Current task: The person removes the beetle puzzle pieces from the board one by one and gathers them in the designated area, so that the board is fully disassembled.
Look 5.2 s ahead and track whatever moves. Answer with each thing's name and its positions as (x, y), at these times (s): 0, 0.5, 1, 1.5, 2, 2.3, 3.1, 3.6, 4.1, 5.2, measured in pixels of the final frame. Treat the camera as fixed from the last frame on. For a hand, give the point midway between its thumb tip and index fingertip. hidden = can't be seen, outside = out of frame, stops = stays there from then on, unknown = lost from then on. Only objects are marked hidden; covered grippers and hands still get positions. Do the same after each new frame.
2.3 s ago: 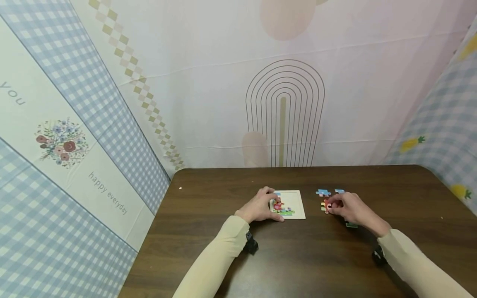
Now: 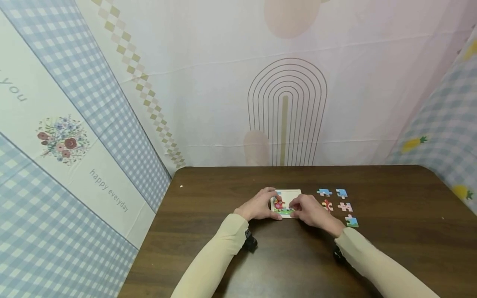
green edge puzzle piece: (287, 212) (287, 211) (288, 210) (288, 210) (296, 211) (311, 213) (330, 221) stops
right hand: (291, 211) (291, 211) (292, 211) (292, 211) (300, 211) (314, 214) (334, 221) (335, 221) (328, 202) (283, 199)

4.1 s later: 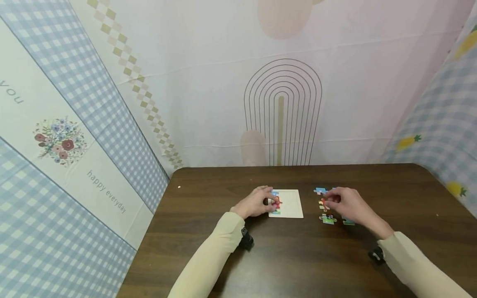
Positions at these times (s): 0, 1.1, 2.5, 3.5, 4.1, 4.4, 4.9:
blue corner puzzle piece: (275, 194) (274, 194) (285, 191) (305, 192) stops
right hand: (325, 201) (280, 199) (289, 190) (310, 191) (310, 191) (311, 185) (293, 194)

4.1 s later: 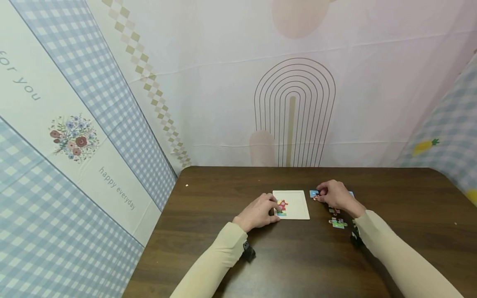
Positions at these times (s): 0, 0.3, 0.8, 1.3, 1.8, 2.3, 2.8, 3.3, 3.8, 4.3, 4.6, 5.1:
red edge puzzle piece: (282, 204) (282, 204) (282, 204) (283, 205) (283, 204) (282, 204) (282, 203) (283, 201) (297, 202) (315, 203) (317, 206) (317, 207)
left hand: (282, 214) (282, 210) (279, 200) (278, 203) unknown
right hand: (319, 194) (321, 188) (302, 196) (290, 205) (289, 204) (287, 204) (287, 204) (288, 202) (303, 203) (321, 206) (323, 208) (324, 210)

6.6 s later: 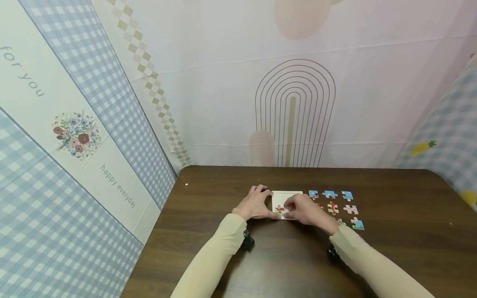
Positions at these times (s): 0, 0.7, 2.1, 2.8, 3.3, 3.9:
green and pink corner puzzle piece: (280, 211) (281, 210) (289, 210) (314, 214) (318, 218) (317, 221)
right hand: (286, 213) (285, 213) (294, 213) (317, 218) (322, 221) (322, 224)

